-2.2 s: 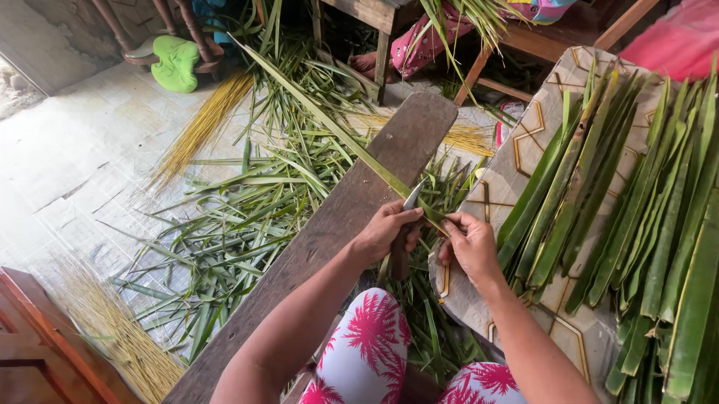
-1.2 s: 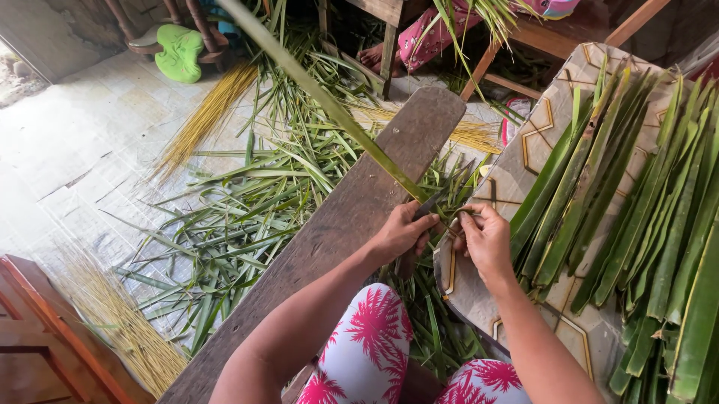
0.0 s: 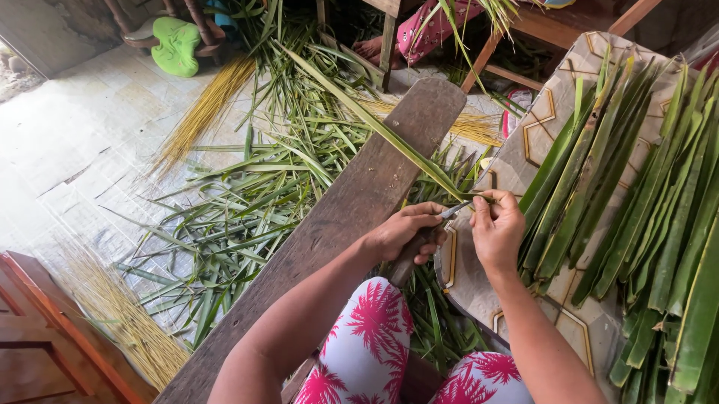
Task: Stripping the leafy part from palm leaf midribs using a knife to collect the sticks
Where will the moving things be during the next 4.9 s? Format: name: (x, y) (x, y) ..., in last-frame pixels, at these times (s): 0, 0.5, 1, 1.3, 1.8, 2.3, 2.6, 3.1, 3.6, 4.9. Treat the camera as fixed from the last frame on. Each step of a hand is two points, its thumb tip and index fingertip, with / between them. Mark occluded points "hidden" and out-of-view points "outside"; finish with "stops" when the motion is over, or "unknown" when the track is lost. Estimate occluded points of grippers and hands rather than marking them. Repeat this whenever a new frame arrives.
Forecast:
small knife with wooden handle: (425, 236) (423, 233) (420, 230) (392, 203) (379, 190) (423, 231) (418, 231) (383, 197) (420, 238) (368, 191)
palm leaf with its thin midrib: (380, 127) (382, 136) (378, 136) (366, 140) (352, 150) (362, 146) (374, 165) (392, 168) (438, 196) (437, 200)
left hand: (439, 217)/(446, 214) (436, 215)/(451, 205) (432, 207)/(442, 193) (396, 177)/(405, 168) (375, 165)/(380, 155) (424, 199)/(429, 187) (420, 196)/(428, 195) (376, 169)/(381, 166) (427, 203)/(435, 197) (368, 157)/(373, 153)
right hand: (478, 197)/(479, 196) (471, 202)/(471, 199) (466, 202)/(469, 201) (460, 206)/(462, 204) (471, 199)/(485, 176) (450, 204)/(458, 188) (468, 201)/(458, 192) (480, 201)/(474, 190) (465, 201)/(461, 196) (459, 216)/(453, 202)

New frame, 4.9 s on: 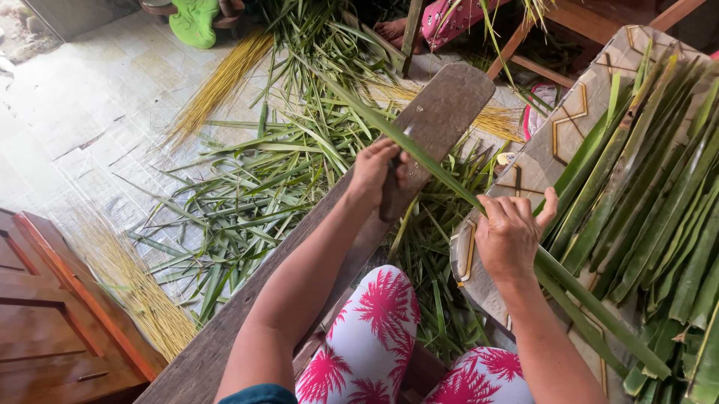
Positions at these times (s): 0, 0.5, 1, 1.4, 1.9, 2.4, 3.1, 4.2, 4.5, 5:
small knife with wooden handle: (392, 180) (339, 161) (337, 163) (362, 171) (346, 167) (319, 153) (345, 151) (402, 201) (400, 193) (378, 163)
palm leaf with its thin midrib: (463, 193) (456, 197) (464, 199) (467, 198) (497, 202) (498, 200) (486, 200) (472, 207) (470, 204) (478, 197)
left hand: (394, 144)/(400, 140) (337, 124)/(344, 117) (338, 130)/(342, 126) (377, 126)/(377, 137) (357, 129)/(356, 137) (306, 136)/(304, 142) (347, 123)/(350, 121) (425, 166)/(429, 172) (421, 162)/(424, 169) (378, 137)/(386, 136)
right hand: (485, 210)/(480, 195) (481, 216)/(477, 202) (481, 216)/(478, 198) (483, 216)/(478, 194) (493, 198)/(488, 183) (494, 199)/(486, 185) (489, 212)/(483, 193) (470, 210)/(462, 197) (470, 209)/(464, 196) (481, 203)/(477, 194)

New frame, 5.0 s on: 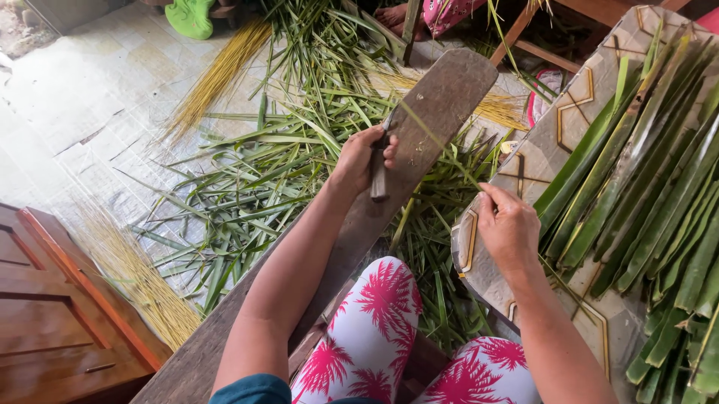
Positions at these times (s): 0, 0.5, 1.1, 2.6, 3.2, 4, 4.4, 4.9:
small knife with wooden handle: (380, 155) (422, 193) (399, 182) (326, 151) (387, 184) (396, 181) (384, 168) (342, 155)
palm leaf with its thin midrib: (481, 189) (474, 192) (466, 199) (463, 198) (457, 193) (459, 195) (457, 195) (450, 196)
left hand: (379, 128)/(387, 127) (434, 175)/(443, 165) (414, 157)/(421, 150) (331, 110)/(337, 100) (408, 164)/(418, 159) (418, 159)/(425, 155) (402, 142)/(410, 137) (356, 119)/(362, 113)
right hand: (484, 194)/(480, 186) (478, 200)/(475, 191) (471, 204)/(466, 197) (473, 208)/(467, 202) (468, 201)/(459, 196) (464, 200)/(459, 190) (462, 201)/(457, 193) (457, 204)/(452, 198)

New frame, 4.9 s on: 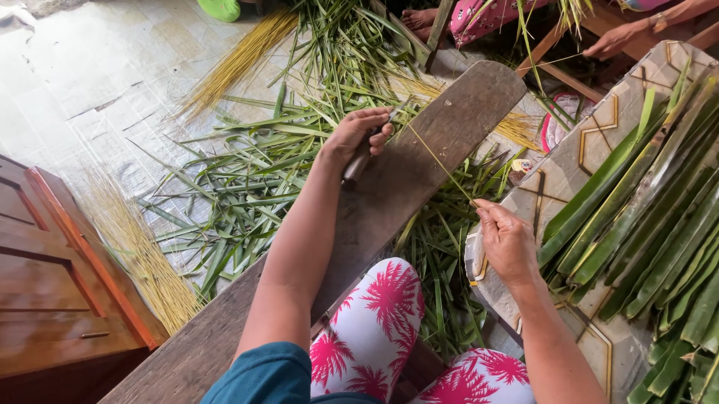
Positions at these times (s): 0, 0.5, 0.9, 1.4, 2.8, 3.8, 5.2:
small knife with wooden handle: (366, 148) (341, 130) (326, 131) (407, 167) (340, 123) (417, 170) (417, 167)
palm leaf with its thin midrib: (472, 201) (467, 204) (471, 207) (495, 198) (483, 198) (494, 192) (487, 197)
left hand: (385, 115)/(392, 109) (349, 100)/(355, 92) (324, 95)/(329, 87) (430, 149)/(444, 138) (339, 89)/(344, 78) (439, 149)/(451, 142) (437, 146)/(446, 141)
right hand: (478, 210)/(473, 203) (480, 215)/(470, 212) (483, 218)/(474, 215) (500, 207)/(496, 198) (491, 209)/(485, 203) (499, 203)/(497, 193) (493, 207)/(484, 203)

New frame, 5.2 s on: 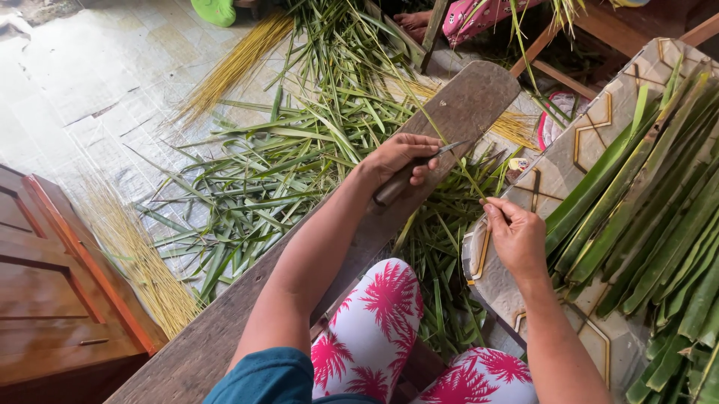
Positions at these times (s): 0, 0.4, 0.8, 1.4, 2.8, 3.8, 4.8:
small knife with wooden handle: (413, 168) (385, 149) (356, 132) (394, 168) (380, 145) (360, 145) (385, 145)
left hand: (433, 147)/(442, 142) (401, 120)/(409, 114) (363, 101)/(369, 93) (419, 135)/(428, 129) (395, 114)/(402, 107) (378, 108)/(388, 98) (398, 114)/(407, 104)

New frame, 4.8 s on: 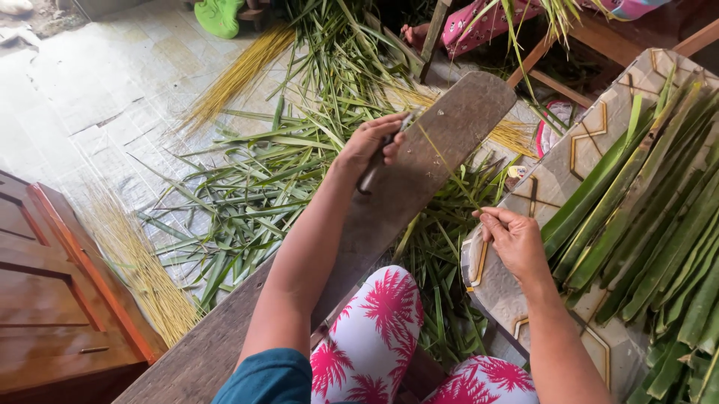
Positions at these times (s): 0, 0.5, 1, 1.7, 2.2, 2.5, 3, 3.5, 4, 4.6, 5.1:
small knife with wooden handle: (384, 151) (416, 186) (374, 161) (341, 138) (333, 139) (341, 142) (355, 155) (363, 152) (369, 154) (389, 155) (395, 171)
palm leaf with its thin midrib: (475, 208) (481, 208) (478, 213) (473, 215) (514, 210) (537, 206) (617, 193) (500, 91) (495, 82) (415, 111) (382, 22)
left hand: (396, 121)/(405, 112) (438, 167)/(446, 160) (389, 127)/(397, 118) (336, 107)/(343, 97) (317, 108)/(321, 99) (326, 119)/(331, 119) (355, 135)/(350, 124) (358, 134)/(359, 122) (360, 137)/(361, 124) (388, 127)/(378, 113) (409, 144)/(416, 131)
right hand: (484, 215)/(478, 211) (489, 216)/(479, 211) (486, 219)/(479, 216) (492, 233)/(480, 230) (613, 270)/(597, 270) unknown

